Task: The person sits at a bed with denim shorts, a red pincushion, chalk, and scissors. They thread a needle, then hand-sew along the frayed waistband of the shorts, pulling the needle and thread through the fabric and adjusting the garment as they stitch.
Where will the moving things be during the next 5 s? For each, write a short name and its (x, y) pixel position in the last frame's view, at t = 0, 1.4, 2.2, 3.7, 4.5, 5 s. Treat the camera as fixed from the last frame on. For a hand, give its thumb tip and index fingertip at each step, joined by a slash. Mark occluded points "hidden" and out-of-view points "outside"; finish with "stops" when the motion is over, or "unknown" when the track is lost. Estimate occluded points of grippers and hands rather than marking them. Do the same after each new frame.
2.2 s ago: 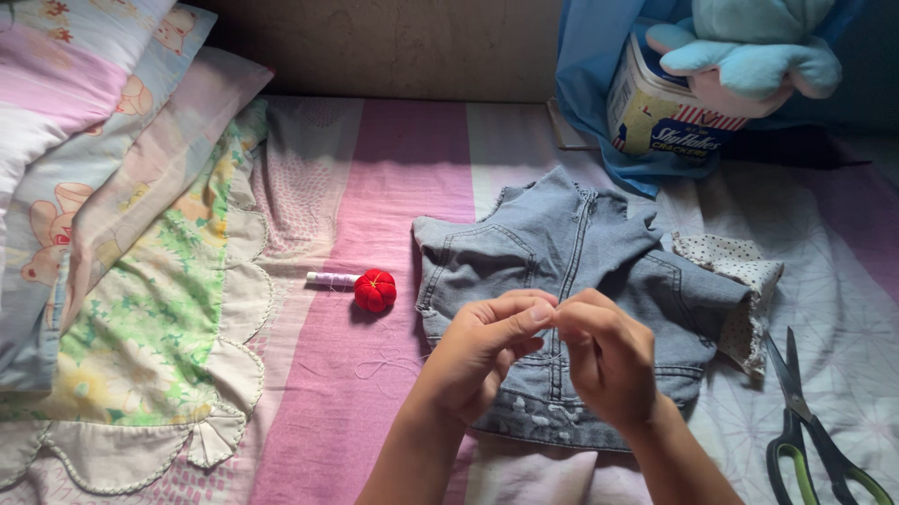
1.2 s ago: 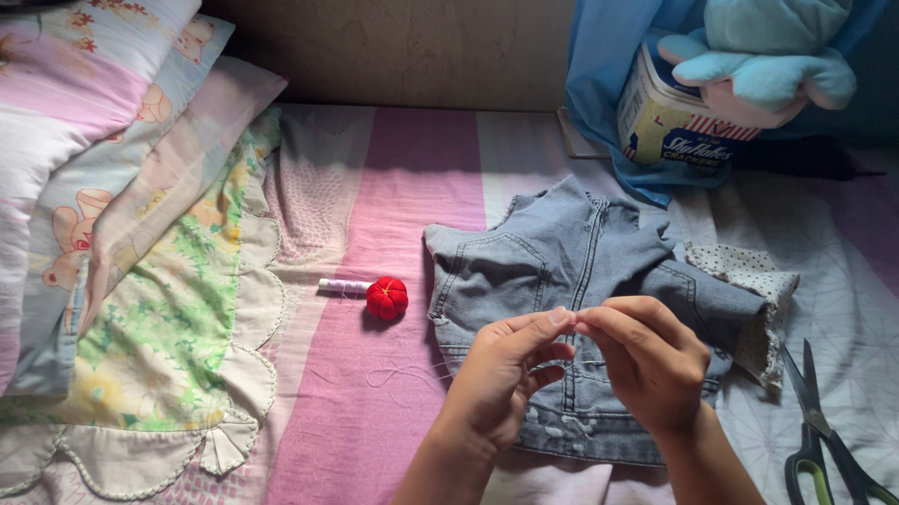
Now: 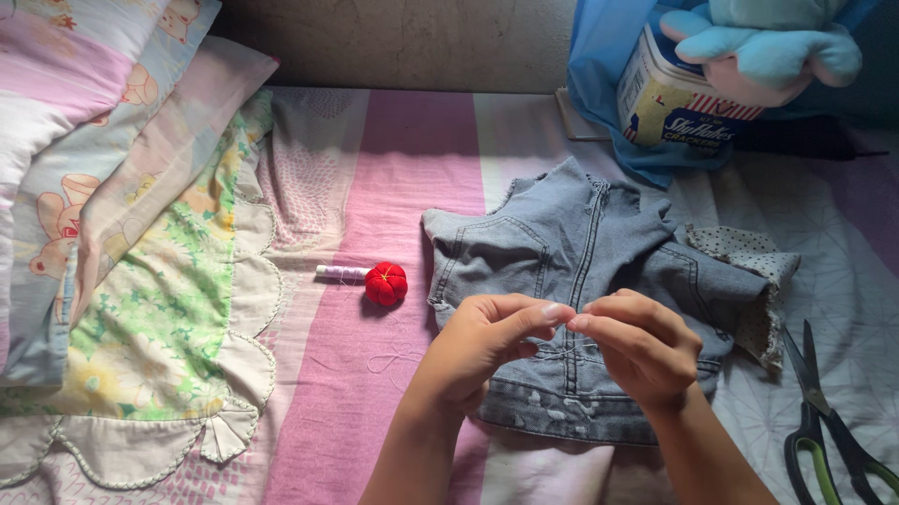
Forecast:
sewing needle with white thread: (572, 318) (549, 299) (545, 290) (573, 274) (638, 246) (604, 280)
left hand: (549, 314)/(565, 319) (541, 296)/(554, 303) (475, 267)/(492, 270) (408, 255)/(419, 265) (382, 250)/(378, 254) (506, 276)/(492, 247)
right hand: (575, 315)/(579, 313) (558, 308)/(561, 294) (566, 305)/(568, 296) (610, 283)/(608, 282) (751, 230)/(741, 238) (596, 287)/(608, 283)

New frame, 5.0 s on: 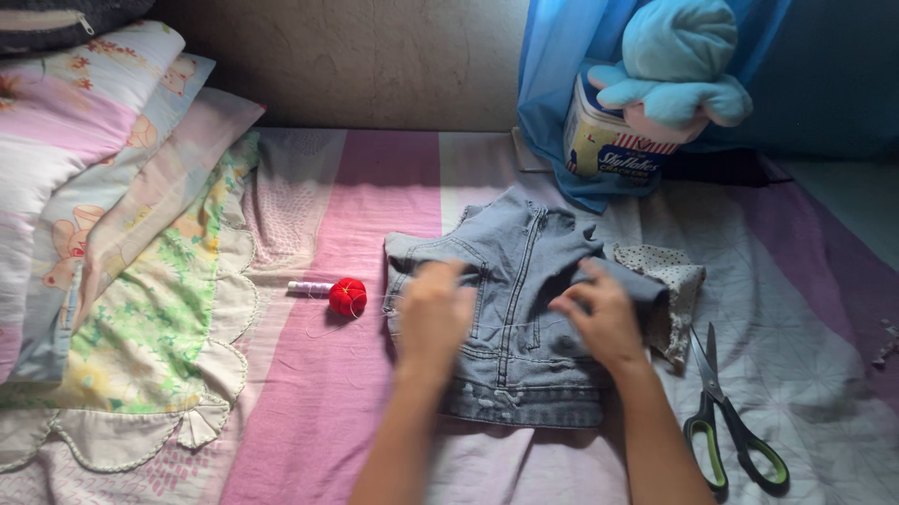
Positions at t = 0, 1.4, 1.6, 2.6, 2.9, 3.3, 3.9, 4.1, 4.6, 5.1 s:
gray-blue denim shorts: (514, 306) (466, 342) (464, 346) (474, 347) (463, 361) (425, 359) (421, 329) (410, 324) (410, 316) (415, 309)
sewing needle with white thread: (559, 297) (535, 296) (538, 306) (566, 270) (538, 288) (491, 277) (484, 247) (490, 251) (517, 239) (528, 243)
left hand: (469, 294)/(456, 268) (418, 314)/(414, 297) (423, 334)/(430, 320) (483, 292)/(492, 275) (483, 341)/(469, 271) (419, 345)/(404, 283) (408, 298)/(406, 279) (396, 287)/(395, 279) (477, 310)/(484, 288) (448, 270)/(446, 260)
right hand: (552, 304)/(563, 300) (525, 312)/(532, 279) (528, 328)/(535, 304) (567, 272)/(569, 270) (540, 293)/(541, 286) (495, 284)/(497, 282) (486, 251)/(490, 250) (492, 256)/(493, 255) (522, 241)/(516, 240) (538, 241)/(534, 236)

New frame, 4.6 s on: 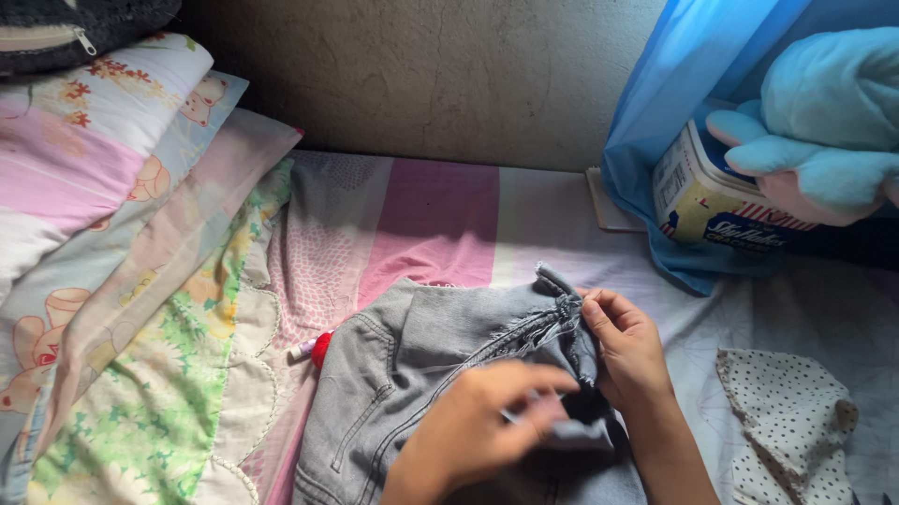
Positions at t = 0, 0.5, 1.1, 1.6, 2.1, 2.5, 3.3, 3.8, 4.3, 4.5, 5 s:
sewing needle with white thread: (584, 299) (604, 311) (561, 355) (587, 326) (572, 330) (589, 345) (584, 364) (580, 353) stops
left hand: (551, 413)/(558, 381) (507, 341)/(505, 327) (485, 389)/(472, 349) (462, 379)/(456, 356) (542, 343)/(531, 309) (538, 344)/(535, 320) (555, 344)/(550, 337) (560, 344)/(554, 337) (564, 348)/(560, 338) stops
right hand: (591, 302)/(583, 299) (617, 312)/(612, 304) (562, 356)/(561, 343) (596, 335)/(597, 327) (578, 336)/(578, 329) (596, 347)/(600, 332) (594, 366)/(597, 353) (588, 358)/(592, 346) stops

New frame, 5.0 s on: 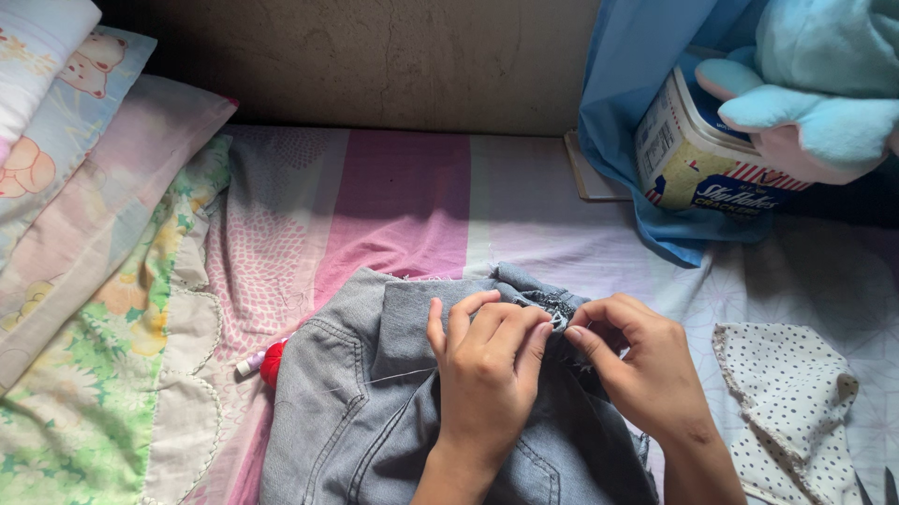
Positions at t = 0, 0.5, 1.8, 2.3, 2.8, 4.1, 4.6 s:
sewing needle with white thread: (563, 330) (559, 325) (560, 332) (551, 326) (535, 333) (501, 295) (471, 295)
left hand: (546, 328)/(543, 317) (551, 332)/(548, 321) (535, 321)/(529, 316) (535, 321)/(530, 320) (519, 305)/(512, 309) (495, 318)/(497, 292) (465, 295)/(461, 292)
right hand: (572, 332)/(576, 325) (566, 327)/(573, 317) (572, 338)/(582, 323) (558, 328)/(571, 315) (543, 336)/(556, 315) (560, 307)/(552, 281) (560, 307)/(553, 282)

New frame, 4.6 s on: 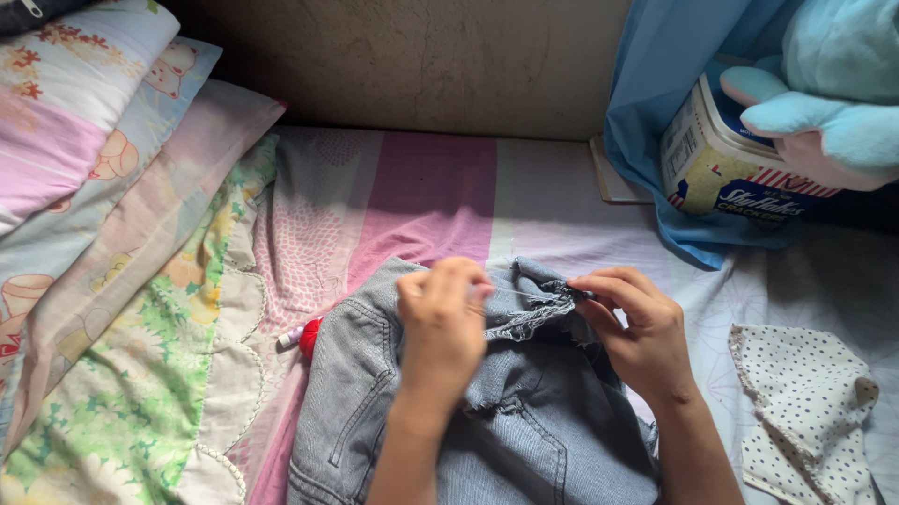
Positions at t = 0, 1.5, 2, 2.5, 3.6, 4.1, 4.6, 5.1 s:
sewing needle with white thread: (494, 288) (447, 276) (507, 298) (468, 279) (594, 312) (573, 322) (580, 314) (565, 318)
left hand: (489, 288)/(485, 284) (427, 263)/(424, 259) (528, 306)/(525, 294) (471, 281)/(462, 277) (475, 297)/(463, 276) (578, 339)/(574, 319) (566, 324)/(564, 323) (545, 325)/(547, 298)
right hand: (581, 304)/(575, 280) (581, 308)/(574, 283) (575, 311)/(570, 286) (574, 320)/(570, 285) (602, 316)/(606, 305) (580, 330)/(586, 314) (591, 335)/(590, 310) (589, 331)/(582, 326)

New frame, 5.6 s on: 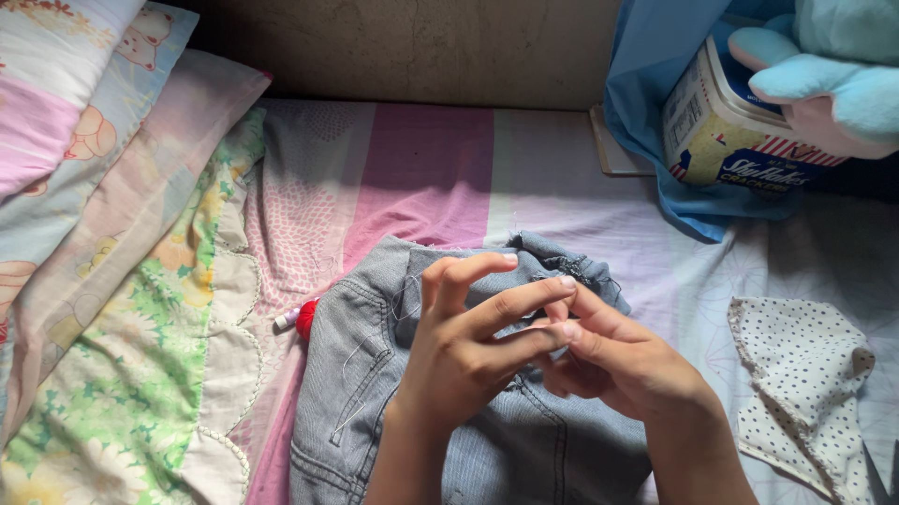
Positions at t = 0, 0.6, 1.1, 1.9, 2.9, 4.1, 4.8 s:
sewing needle with white thread: (565, 325) (562, 316) (570, 320) (591, 315) (565, 293) (560, 295) (568, 287)
left hand: (553, 342)/(566, 331) (554, 328)/(549, 314) (564, 329)/(568, 320) (571, 312)/(585, 310) (548, 298)/(561, 299) (556, 288)/(563, 287) (561, 289)/(564, 279)
right hand: (573, 323)/(543, 305) (580, 310)/(560, 300) (580, 320)/(572, 316) (593, 306)/(609, 305) (579, 294)/(584, 286) (578, 302)/(570, 293) (584, 293)/(574, 289)

